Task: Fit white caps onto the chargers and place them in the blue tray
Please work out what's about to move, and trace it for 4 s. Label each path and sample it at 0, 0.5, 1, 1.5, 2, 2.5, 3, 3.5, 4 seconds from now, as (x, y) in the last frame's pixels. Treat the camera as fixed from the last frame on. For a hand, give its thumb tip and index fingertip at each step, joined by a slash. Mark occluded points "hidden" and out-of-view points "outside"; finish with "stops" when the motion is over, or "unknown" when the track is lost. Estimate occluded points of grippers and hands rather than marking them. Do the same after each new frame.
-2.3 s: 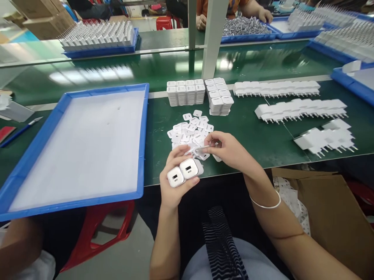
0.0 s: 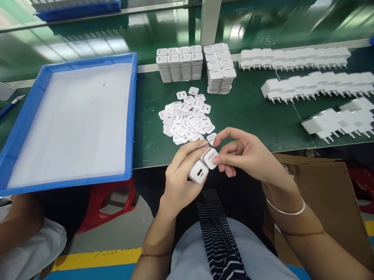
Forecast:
pair of white chargers: (204, 166) (205, 164) (197, 162) (185, 164) (198, 162) (202, 164) (203, 165) (205, 165) (202, 167)
white square cap: (212, 158) (210, 158) (203, 155) (190, 160) (197, 153) (203, 154) (204, 159) (206, 160) (207, 165)
white square cap: hidden hidden hidden (206, 122) (205, 159) (196, 172) (195, 175) (197, 176) (189, 174)
left hand: (209, 163)/(212, 150) (209, 163)/(212, 149) (208, 162)/(205, 147) (198, 168)/(190, 151) (203, 162)/(198, 147) (207, 164)/(204, 150) (206, 166)/(205, 152) (206, 166)/(208, 153) (215, 175)/(210, 155)
right hand: (209, 163)/(217, 148) (207, 164)/(220, 152) (202, 159)/(220, 152) (205, 125)/(208, 119) (207, 164)/(211, 152) (198, 175)/(199, 166) (193, 180)/(204, 160) (191, 179)/(209, 159) (206, 150)/(210, 143)

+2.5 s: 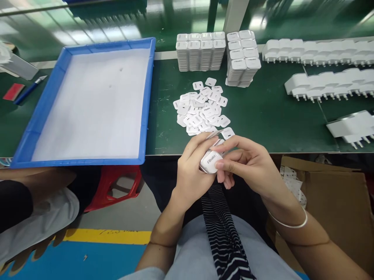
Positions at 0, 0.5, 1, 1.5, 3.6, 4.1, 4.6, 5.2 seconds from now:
pair of white chargers: (212, 157) (213, 158) (215, 159) (211, 160) (111, 137) stops
pair of white chargers: (351, 128) (351, 128) (351, 128) (351, 128) (300, 123) (219, 143) (226, 165) (224, 160)
white square cap: (219, 145) (219, 150) (221, 151) (222, 156) hidden hidden hidden hidden
white square cap: (212, 161) (210, 164) (211, 165) (203, 163) hidden hidden hidden hidden
white square cap: hidden hidden hidden hidden hidden hidden (239, 136) (238, 153)
left hand: (221, 156)/(221, 140) (220, 157)/(221, 142) (220, 158)/(224, 143) (229, 166)/(226, 146) (236, 152)/(233, 120) (237, 143)/(228, 125) (244, 177)/(247, 151) (230, 161)/(239, 143)
right hand: (214, 164)/(215, 155) (208, 168)/(219, 150) (206, 167)/(224, 150) (224, 140)/(227, 134) (280, 131)/(318, 111) (217, 165)/(249, 134) (236, 135)/(238, 138) (237, 155)/(236, 145)

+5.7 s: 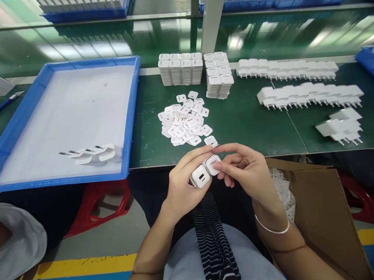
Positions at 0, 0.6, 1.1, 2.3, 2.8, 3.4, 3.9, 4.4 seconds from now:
pair of white chargers: (206, 171) (207, 171) (199, 166) hidden hidden (168, 152) (192, 172) (198, 163)
white square cap: (213, 164) (213, 165) (207, 161) hidden hidden (186, 149) (204, 169) (207, 151)
white square cap: hidden hidden hidden hidden hidden hidden (206, 149) (201, 170)
right hand: (211, 168)/(212, 154) (210, 167)/(225, 156) (208, 159)/(212, 152) (320, 131)/(329, 130) (309, 145)/(340, 142) (211, 136)/(209, 124) (207, 153)/(204, 150) (203, 174)/(204, 159)

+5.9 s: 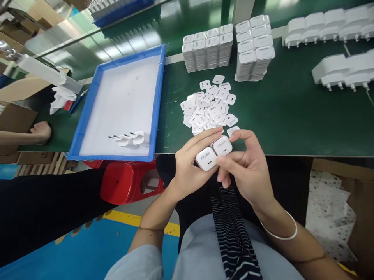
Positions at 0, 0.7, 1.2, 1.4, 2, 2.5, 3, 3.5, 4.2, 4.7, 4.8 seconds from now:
pair of white chargers: (214, 153) hidden hidden hidden (130, 119) stops
pair of white chargers: outside outside outside outside (247, 153) (190, 151) (192, 152) (211, 158) (217, 155) (221, 157) (221, 157)
white square cap: (233, 132) (233, 132) (233, 132) (233, 132) (233, 132) (233, 130) (243, 132) (253, 137) (253, 139) (232, 151) (231, 150)
right hand: (213, 156)/(231, 143) (283, 138)/(284, 118) outside outside (227, 168)/(271, 145) (233, 132)/(240, 128) (245, 136)/(244, 136) (253, 141)/(256, 136) (252, 144)/(261, 143) (231, 157)/(233, 143) (229, 156)/(232, 142)

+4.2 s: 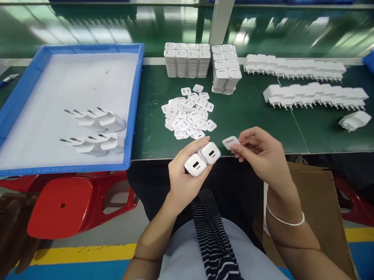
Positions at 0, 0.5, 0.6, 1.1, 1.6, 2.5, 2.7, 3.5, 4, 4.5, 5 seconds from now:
pair of white chargers: (203, 159) (208, 158) (207, 158) (206, 159) (201, 157) (182, 168) (185, 168) (197, 163) (207, 154) (213, 155) (213, 154)
white square cap: (231, 143) (216, 154) (215, 153) (214, 155) (209, 154) (195, 162) (197, 162) (209, 158) (214, 145) hidden hidden
white square cap: hidden hidden hidden hidden hidden (206, 115) (206, 116) (208, 134) (218, 158) (210, 161) (208, 162)
left hand: (214, 162)/(210, 143) (214, 161)/(215, 144) (214, 160)/(215, 144) (212, 162)/(215, 146) (213, 161)/(209, 143) (202, 173)/(192, 148) (204, 173)/(195, 148) (214, 170)/(206, 144) (215, 156)/(209, 137) (219, 157)/(212, 138) (220, 158)/(211, 136)
right hand: (230, 147)/(237, 146) (216, 159)/(218, 146) (214, 159)/(217, 145) (212, 159)/(219, 140) (205, 158)/(209, 138) (208, 114)/(204, 119) (211, 117)/(203, 115) (204, 139)/(207, 131) (214, 165)/(218, 148) (207, 167)/(210, 153) (205, 165)/(214, 142)

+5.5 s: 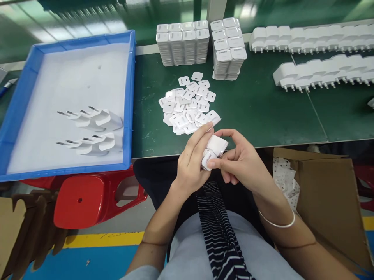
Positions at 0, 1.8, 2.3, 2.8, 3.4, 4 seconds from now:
pair of white chargers: (213, 152) hidden hidden (93, 95) stops
single white charger: outside outside (359, 96) (213, 140) (186, 149) (185, 155)
right hand: (204, 163)/(212, 140) (369, 100)/outside (344, 97)/(363, 87) (209, 152)/(222, 133) (268, 84)/(290, 70) (236, 88)/(241, 64)

